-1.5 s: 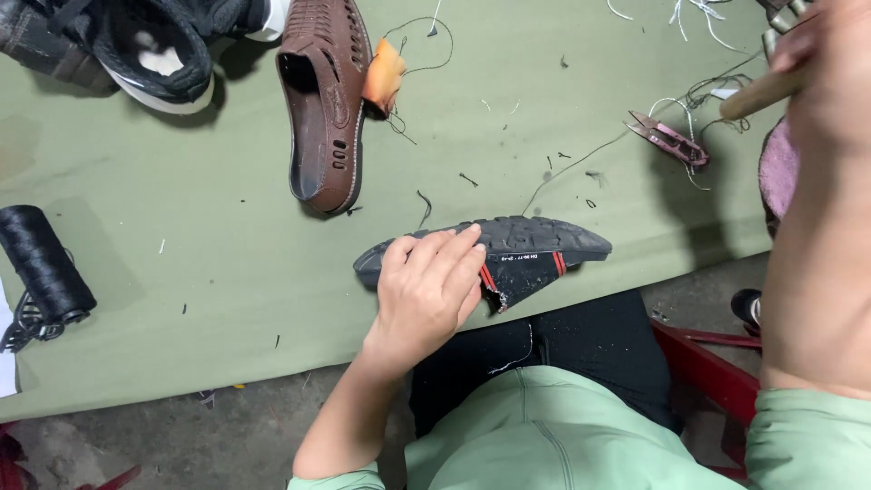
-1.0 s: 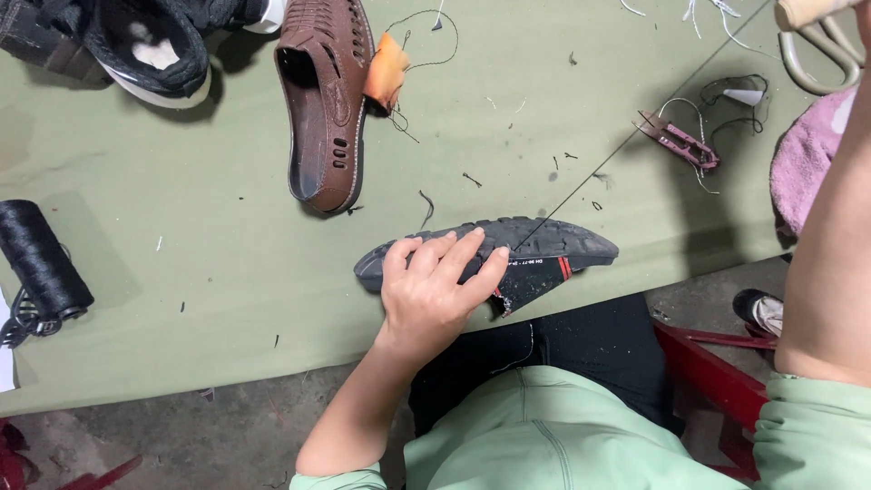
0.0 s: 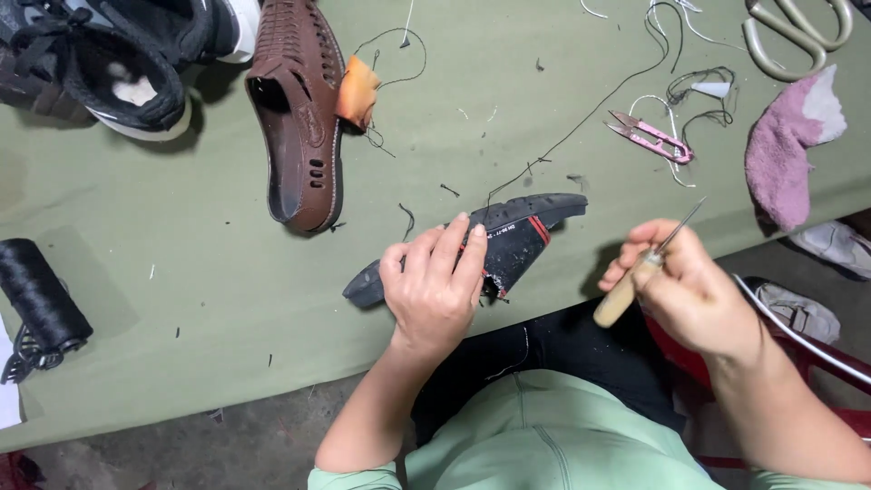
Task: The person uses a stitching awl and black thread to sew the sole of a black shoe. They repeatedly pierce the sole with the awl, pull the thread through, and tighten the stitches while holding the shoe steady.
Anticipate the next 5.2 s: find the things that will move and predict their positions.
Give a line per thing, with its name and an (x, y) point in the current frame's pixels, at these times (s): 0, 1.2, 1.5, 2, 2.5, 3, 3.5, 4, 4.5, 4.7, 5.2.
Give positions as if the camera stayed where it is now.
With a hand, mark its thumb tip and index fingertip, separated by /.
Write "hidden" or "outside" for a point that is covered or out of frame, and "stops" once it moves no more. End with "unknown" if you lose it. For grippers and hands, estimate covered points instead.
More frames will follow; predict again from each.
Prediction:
black sandal with red stripes: (483, 250) (485, 241) (484, 242) (481, 240) (479, 240) (478, 239) stops
wooden-handled stitching awl: (646, 268) (566, 284) (566, 281) (566, 278) (565, 277) (563, 278) (561, 277) (559, 280) (558, 277) stops
left hand: (469, 247)/(480, 234) (471, 257)/(480, 223) (470, 256)/(480, 223) (457, 246)/(475, 214) (457, 246)/(475, 215) (461, 242)/(476, 216) stops
right hand: (639, 276)/(631, 239) (581, 312)/(573, 266) (578, 308)/(571, 262) (581, 307)/(573, 259) (581, 309)/(570, 260) (577, 306)/(572, 257) (580, 306)/(570, 260) (574, 318)/(571, 258) (566, 307)/(564, 255) stops

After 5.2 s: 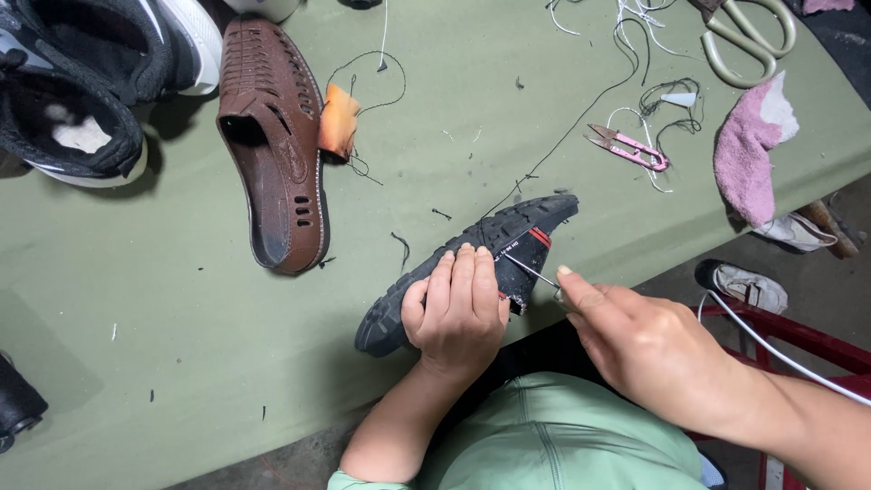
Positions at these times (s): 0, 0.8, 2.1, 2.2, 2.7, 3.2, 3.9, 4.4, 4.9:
wooden-handled stitching awl: (562, 293) (568, 290) (557, 283) (560, 285) (565, 282) (562, 280) (558, 283) stops
right hand: (578, 326)/(565, 274) (584, 310)/(558, 275) (576, 311)/(562, 272) (571, 314)/(560, 270) (576, 302)/(557, 268) (573, 302)/(555, 265) (567, 299)/(550, 272) (574, 298)/(551, 270) (569, 291)/(545, 274)

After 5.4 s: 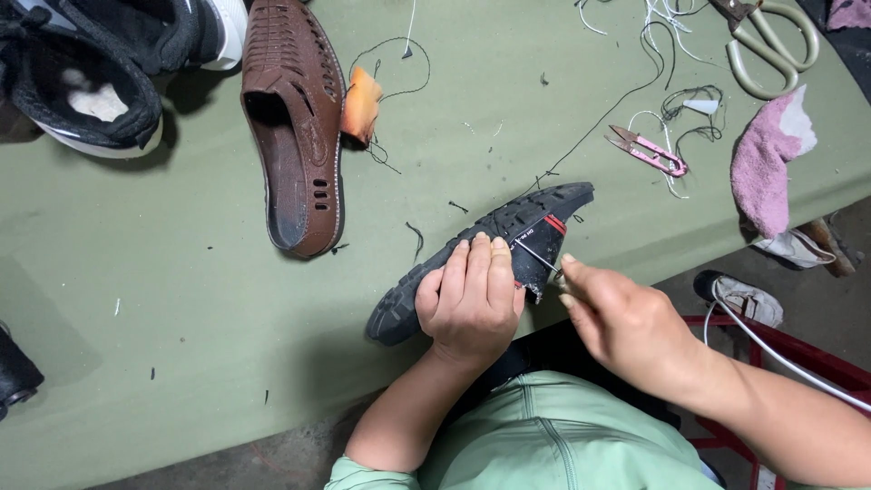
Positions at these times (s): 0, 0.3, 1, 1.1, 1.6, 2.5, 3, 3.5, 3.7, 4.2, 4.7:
black sandal with red stripes: (487, 256) (487, 255) (488, 262) (484, 264) (488, 276) (490, 274) (488, 261) (486, 258) (486, 258) (489, 263) (494, 270)
wooden-handled stitching awl: (563, 278) (567, 277) (564, 276) (559, 274) (566, 279) (560, 288) (558, 288) (565, 286) (569, 286) (563, 287) (557, 301)
left hand: (504, 270)/(501, 242) (499, 264)/(502, 241) (502, 267)/(503, 246) (500, 269)/(502, 246) (503, 277)/(505, 255) (496, 285)/(501, 252) (514, 290)/(502, 249) (515, 290)/(505, 253) (513, 287)/(506, 255) (506, 282)/(505, 252) (515, 324)/(519, 280)
right hand: (568, 300)/(563, 264) (574, 295)/(554, 269) (571, 295)/(556, 266) (563, 294)/(556, 262) (573, 290)/(556, 265) (569, 323)/(578, 279) (572, 311)/(554, 285) (580, 313)/(575, 279) (584, 304)/(569, 294) (584, 293)/(551, 301) (560, 325)/(548, 302)

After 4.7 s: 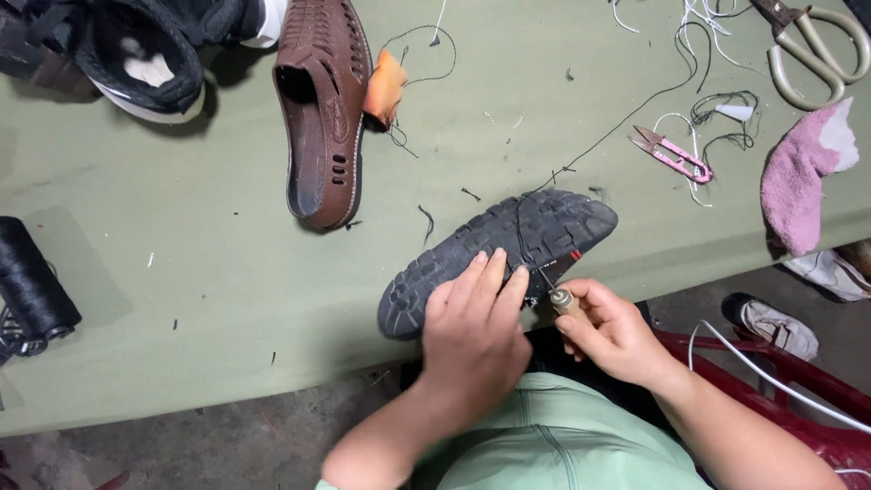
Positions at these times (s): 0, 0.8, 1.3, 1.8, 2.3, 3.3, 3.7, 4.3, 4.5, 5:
black sandal with red stripes: (497, 259) (506, 266) (508, 267) (513, 265) (517, 263) (513, 264) (516, 264) stops
long black stitching thread: (627, 116) (627, 116) (628, 120) (619, 128) (619, 130) (612, 131) (614, 131) (615, 134) (605, 148) (596, 159)
left hand: (511, 312)/(520, 270) (523, 236)/(540, 233) (540, 233)/(526, 238) (519, 262)/(512, 266) (519, 275)/(515, 278) (533, 241)/(520, 242) (528, 242)/(530, 242) (545, 242)/(530, 242) (543, 252)/(525, 254) (508, 305)/(488, 308)

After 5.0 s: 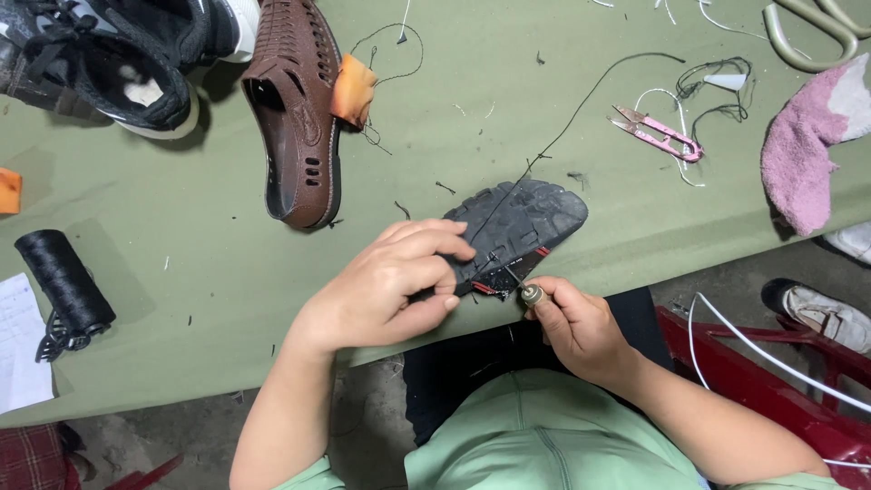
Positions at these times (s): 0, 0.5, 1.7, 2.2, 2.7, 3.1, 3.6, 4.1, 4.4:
black sandal with red stripes: (479, 253) (479, 253) (476, 253) (472, 252) (466, 250) stops
long black stitching thread: (551, 144) (454, 220) (342, 304) (338, 297) (334, 289) (333, 286) (338, 283) stops
left hand: (456, 297)/(439, 301) (378, 327)/(369, 336) (488, 260)/(478, 241) (497, 286)/(475, 284) (494, 291)/(464, 288) (476, 277)/(469, 287) (492, 315)/(474, 317) (479, 301)/(466, 312) (484, 281)/(468, 254)
right hand: (538, 297)/(523, 294) (537, 304)/(535, 292) (529, 302)/(533, 286) (529, 301)/(530, 281) (528, 297)/(527, 283) (523, 292)/(529, 284) (520, 295)/(529, 274) (521, 293)/(526, 277) (521, 294)/(521, 281)

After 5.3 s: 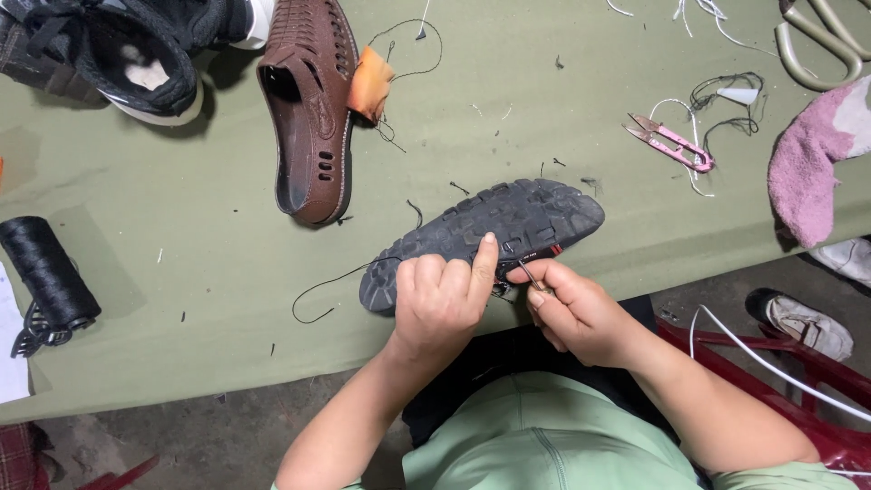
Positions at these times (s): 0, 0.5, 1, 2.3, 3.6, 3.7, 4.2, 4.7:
wooden-handled stitching awl: (542, 290) (541, 298) (547, 302) (546, 301) (546, 292) (546, 292) (548, 293) (561, 310)
left hand: (456, 262)/(492, 236) (447, 262)/(491, 236) (446, 259)/(493, 234) (462, 243)/(486, 235) (459, 225)/(464, 230) (458, 225)/(463, 231) (453, 225)/(466, 238) (441, 229)/(465, 239)
right hand: (541, 296)/(513, 282) (539, 300)/(507, 279) (541, 298)/(521, 306) (542, 298)/(511, 275) (539, 295)/(522, 279) (541, 295)/(522, 280) (545, 294)/(518, 273) (557, 305)/(527, 266)

